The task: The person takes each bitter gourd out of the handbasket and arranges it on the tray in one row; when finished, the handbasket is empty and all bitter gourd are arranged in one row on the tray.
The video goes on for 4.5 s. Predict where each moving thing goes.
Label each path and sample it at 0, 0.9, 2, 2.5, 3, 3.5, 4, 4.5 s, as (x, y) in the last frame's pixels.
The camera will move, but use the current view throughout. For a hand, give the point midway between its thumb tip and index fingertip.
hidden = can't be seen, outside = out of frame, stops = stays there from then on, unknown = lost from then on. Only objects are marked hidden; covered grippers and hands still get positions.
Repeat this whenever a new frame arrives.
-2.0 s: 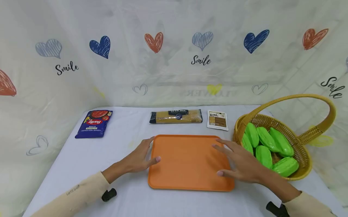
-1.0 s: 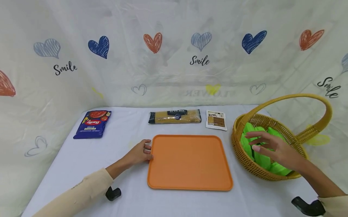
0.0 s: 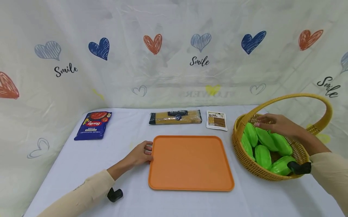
green bitter gourd: (266, 139) (266, 139) (265, 138) (264, 135) (264, 132) (264, 135) (261, 142) (260, 153)
right hand: (262, 121) (260, 127) (262, 132) (263, 128) (263, 124) (264, 125) (261, 132) (257, 144)

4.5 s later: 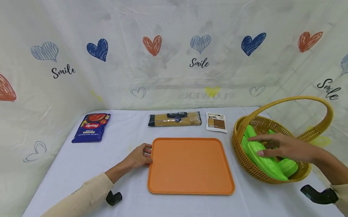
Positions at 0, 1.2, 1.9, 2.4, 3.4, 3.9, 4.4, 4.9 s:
green bitter gourd: (266, 160) (221, 160) (207, 160) (195, 157) (180, 152) (172, 151) (166, 151) (161, 151)
right hand: (258, 146) (219, 149) (206, 148) (195, 147) (181, 144) (172, 142) (166, 141) (163, 141)

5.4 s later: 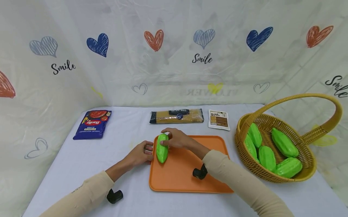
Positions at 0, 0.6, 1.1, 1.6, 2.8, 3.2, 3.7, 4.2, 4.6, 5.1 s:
right hand: (165, 138) (170, 137) (179, 139) (194, 143) (260, 146) (269, 134) (265, 122) (261, 121) (258, 123) (255, 127)

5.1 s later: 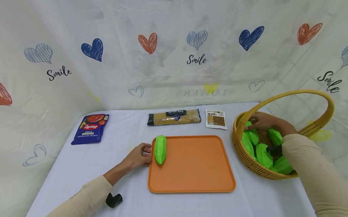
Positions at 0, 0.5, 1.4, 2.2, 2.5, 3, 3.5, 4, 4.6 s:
green bitter gourd: (252, 133) (253, 133) (258, 130) (260, 135) (263, 140) (267, 150) (265, 159) (253, 162) (236, 158)
right hand: (251, 125) (251, 125) (258, 119) (259, 124) (260, 127) (262, 135) (258, 142) (246, 146) (232, 146)

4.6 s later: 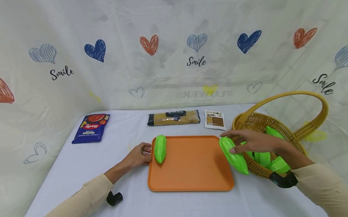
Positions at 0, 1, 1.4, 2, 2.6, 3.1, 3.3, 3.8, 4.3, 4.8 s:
green bitter gourd: (234, 155) (214, 156) (207, 155) (199, 154) (190, 151) (182, 150) (180, 149) (176, 148) (173, 148) (172, 148)
right hand: (230, 145) (212, 146) (205, 146) (198, 145) (190, 142) (183, 140) (181, 140) (177, 138) stops

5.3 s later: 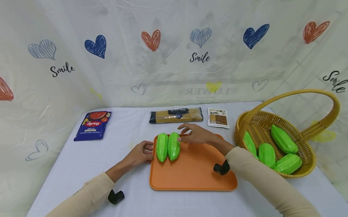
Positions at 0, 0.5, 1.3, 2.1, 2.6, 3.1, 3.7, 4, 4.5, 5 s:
right hand: (183, 134) (192, 136) (209, 147) (239, 151) (259, 146) (260, 133) (254, 129) (251, 131) (250, 140) (249, 137)

